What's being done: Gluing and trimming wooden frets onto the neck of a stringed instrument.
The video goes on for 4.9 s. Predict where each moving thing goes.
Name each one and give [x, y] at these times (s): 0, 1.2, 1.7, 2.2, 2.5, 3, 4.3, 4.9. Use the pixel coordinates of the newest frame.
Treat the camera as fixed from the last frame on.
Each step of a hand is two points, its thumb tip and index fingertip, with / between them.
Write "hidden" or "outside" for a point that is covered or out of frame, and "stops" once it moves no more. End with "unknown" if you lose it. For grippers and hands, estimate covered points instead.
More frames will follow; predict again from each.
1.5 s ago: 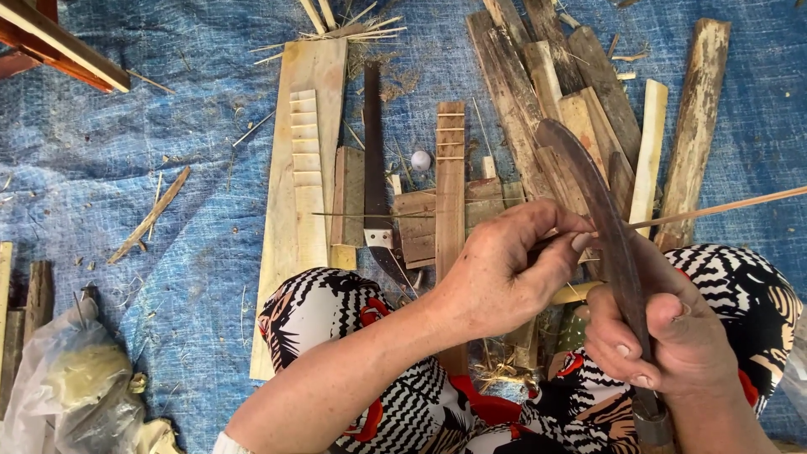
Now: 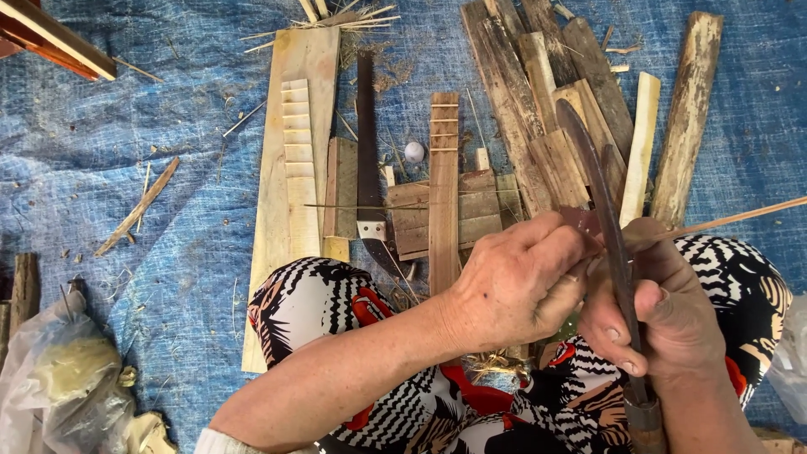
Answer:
curved-blade knife: [623, 284] [619, 291] [619, 286] [623, 287] [620, 285] [657, 298] [516, 357] [516, 357]
long thin bamboo strip: [712, 223] [691, 213] [686, 213] [685, 218] [687, 219] [616, 181] [561, 199] [664, 215]
left hand: [571, 265]/[576, 261] [569, 245]/[577, 248] [575, 241]/[574, 254] [576, 243]/[575, 260] [573, 252]/[563, 269] [541, 197]/[543, 205] [516, 213]/[519, 221] [545, 239]/[553, 247]
right hand: [652, 292]/[623, 243] [656, 295]/[599, 237] [654, 292]/[609, 239] [652, 291]/[611, 243] [647, 291]/[612, 242] [697, 282]/[576, 213] [582, 213]/[573, 184] [586, 236]/[569, 227]

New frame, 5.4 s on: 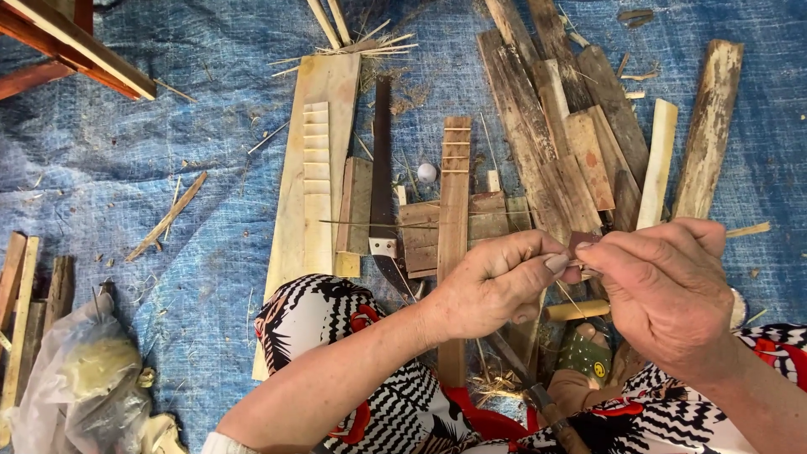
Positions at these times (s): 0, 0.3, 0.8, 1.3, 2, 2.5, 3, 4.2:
long thin bamboo strip: [668, 243] [667, 247] [651, 245] [661, 252] [657, 277] [662, 282] [608, 221] [582, 276]
left hand: [554, 267]/[567, 275] [556, 269]/[570, 276] [548, 250]/[548, 246] [550, 253]/[549, 241] [545, 281]/[551, 279] [550, 278]/[557, 281] [546, 223]/[563, 212] [557, 223]/[567, 209]
right hand: [602, 263]/[585, 252] [603, 262]/[588, 257] [587, 260]/[574, 238] [589, 252]/[577, 237] [593, 290]/[571, 275] [599, 293]/[573, 282] [601, 241]/[592, 217] [585, 255]/[559, 235]

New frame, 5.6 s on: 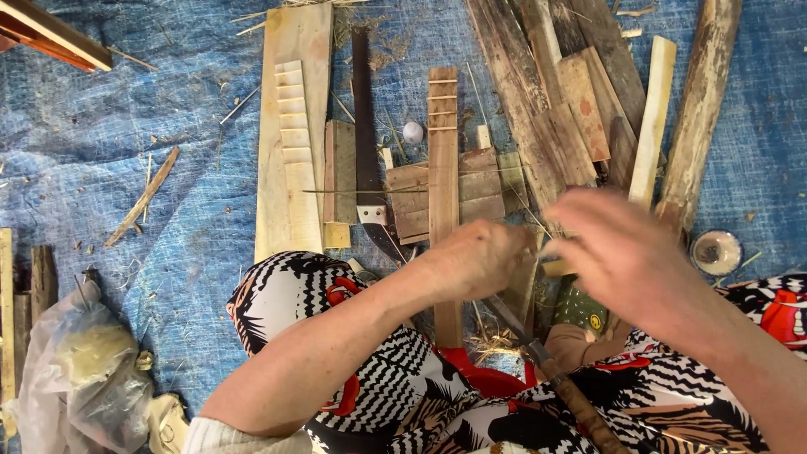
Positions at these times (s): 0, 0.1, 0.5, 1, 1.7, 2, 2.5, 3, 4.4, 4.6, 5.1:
curved-blade knife: [527, 343] [527, 343] [527, 343] [527, 343] [538, 346] [547, 340] [671, 376] [633, 324] [624, 304] stops
long thin bamboo strip: [542, 233] [583, 186] [528, 108] [549, 116] [605, 129] [590, 120] [592, 144] [657, 250] [669, 245] [675, 246] [673, 251]
short bamboo fret piece: hidden hidden hidden [544, 176] [549, 175] [540, 163] [563, 217] [587, 273] [586, 271] hidden hidden
left hand: [516, 257]/[523, 258] [524, 240]/[531, 237] [522, 170]/[541, 171] [538, 188]/[555, 184] [530, 180]/[547, 182] [519, 170]/[535, 175] [526, 188]/[535, 197] [554, 272]/[567, 281] [567, 270]/[575, 255] [576, 282]/[575, 260] [580, 284]/[574, 263]
right hand: [567, 247]/[551, 228] [633, 217]/[624, 202] [544, 239]/[565, 201] [545, 229]/[565, 203] [493, 311]/[510, 280] [519, 307]/[521, 281] [667, 372]/[634, 372] [659, 321]/[591, 241] [644, 299]/[600, 242] [644, 297]/[603, 246] [638, 294]/[614, 260]

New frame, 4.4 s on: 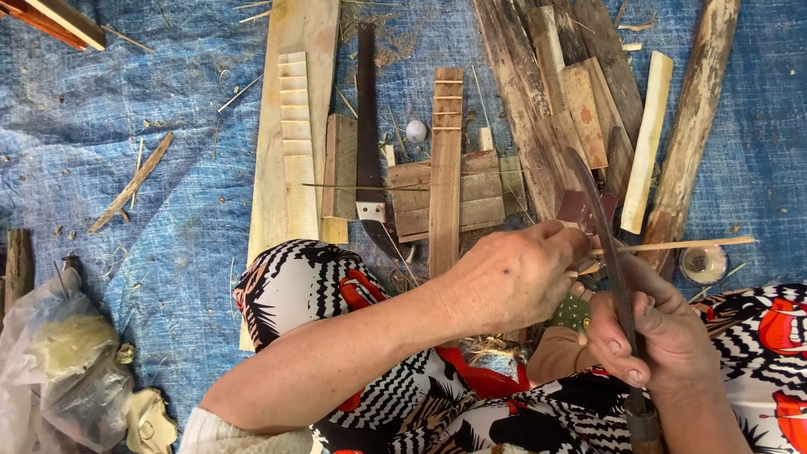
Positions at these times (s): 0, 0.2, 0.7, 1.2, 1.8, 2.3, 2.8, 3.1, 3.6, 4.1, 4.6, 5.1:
long thin bamboo strip: [668, 246] [674, 248] [672, 252] [680, 252] [676, 252] [675, 259] [668, 254] [677, 257] [673, 255] [675, 267] [673, 263] [669, 260]
short bamboo fret piece: [585, 269] hidden hidden hidden hidden hidden [578, 264] [581, 253] [578, 259] [586, 268] [597, 286] [593, 278]
left hand: [567, 267]/[575, 253] [575, 280]/[574, 258] [579, 282]/[574, 261] [576, 267]/[577, 249] [573, 273]/[587, 257] [575, 284]/[574, 279] [577, 276]/[591, 267] [594, 270]/[598, 278] [575, 272]/[587, 261] [574, 283]/[580, 286] [576, 282]/[585, 257] [569, 292]/[580, 275]
right hand: [641, 298]/[599, 241] [642, 296]/[603, 244] [636, 292]/[614, 259] [642, 286]/[619, 256] [640, 289]/[618, 250] [637, 289]/[619, 264] [642, 288]/[616, 264] [645, 293]/[627, 263] [639, 292]/[621, 264] [642, 292]/[621, 266] [641, 283]/[626, 264] [639, 287]/[619, 266]

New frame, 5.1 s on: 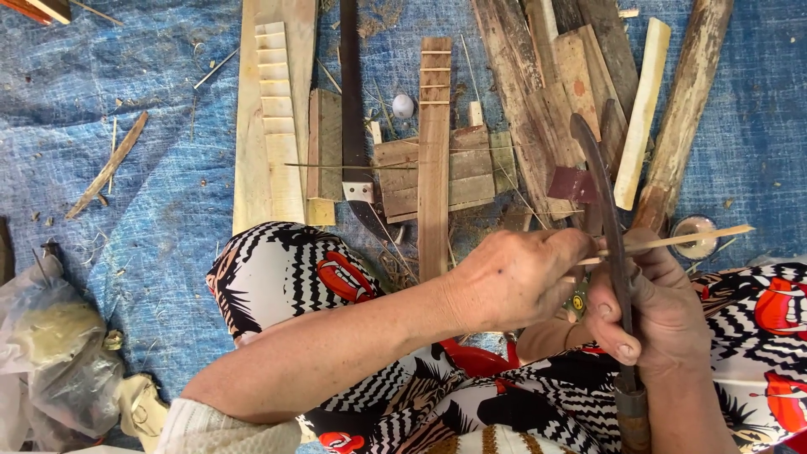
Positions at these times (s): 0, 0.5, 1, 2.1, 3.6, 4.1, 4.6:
curved-blade knife: [622, 285] [608, 286] [603, 301] [515, 320] stops
long thin bamboo strip: [668, 242] [658, 246] hidden hidden hidden hidden [450, 189]
short bamboo fret piece: [589, 261] [579, 276] hidden hidden hidden hidden hidden
left hand: [565, 276]/[575, 258] [556, 274]/[567, 265] [412, 110]/[411, 115] [483, 126]/[493, 127] [498, 151]/[497, 156] [507, 131]/[514, 138] [472, 72]/[491, 69]
right hand: [636, 270]/[617, 248] [623, 265]/[616, 248] [592, 237]/[560, 209] [526, 121]/[510, 107] [541, 142]/[525, 150] [536, 126]/[523, 113] [488, 155]/[488, 152]

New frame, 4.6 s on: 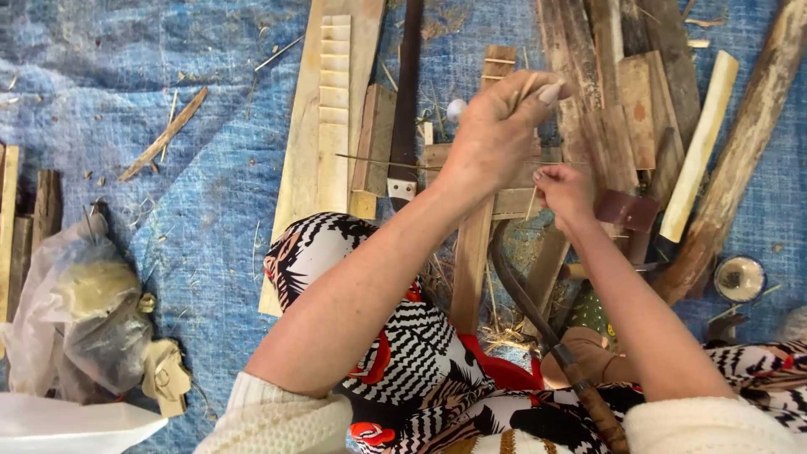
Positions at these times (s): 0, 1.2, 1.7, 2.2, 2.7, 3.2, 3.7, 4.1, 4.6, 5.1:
curved-blade knife: [550, 338] [544, 323] [630, 307] hidden hidden hidden hidden hidden hidden hidden
long thin bamboo strip: [532, 202] [569, 214] stops
short bamboo fret piece: hidden [540, 107] [529, 87] [586, 85] [546, 124] hidden hidden hidden hidden [553, 126]
short bamboo fret piece: hidden [575, 130] [572, 103] [634, 93] [598, 111] [564, 129] [571, 149] [568, 141] [580, 149] [587, 141]
left hand: [552, 95]/[568, 94] [577, 115]/[593, 92] [579, 91]/[589, 59] [620, 101]/[638, 92] [569, 132]/[588, 119] [557, 137]/[597, 112] [562, 152]/[600, 129] [571, 142]/[599, 125] [574, 147]/[606, 124] [588, 134]/[601, 120]
right hand: [537, 176]/[537, 173] [506, 287]/[513, 262] [572, 216]/[566, 222] [767, 193]/[726, 81] [628, 208]/[620, 117] [625, 209]/[628, 124] [640, 204]/[633, 136] [635, 205]/[624, 133] [651, 200]/[640, 139] [711, 181]/[683, 106]

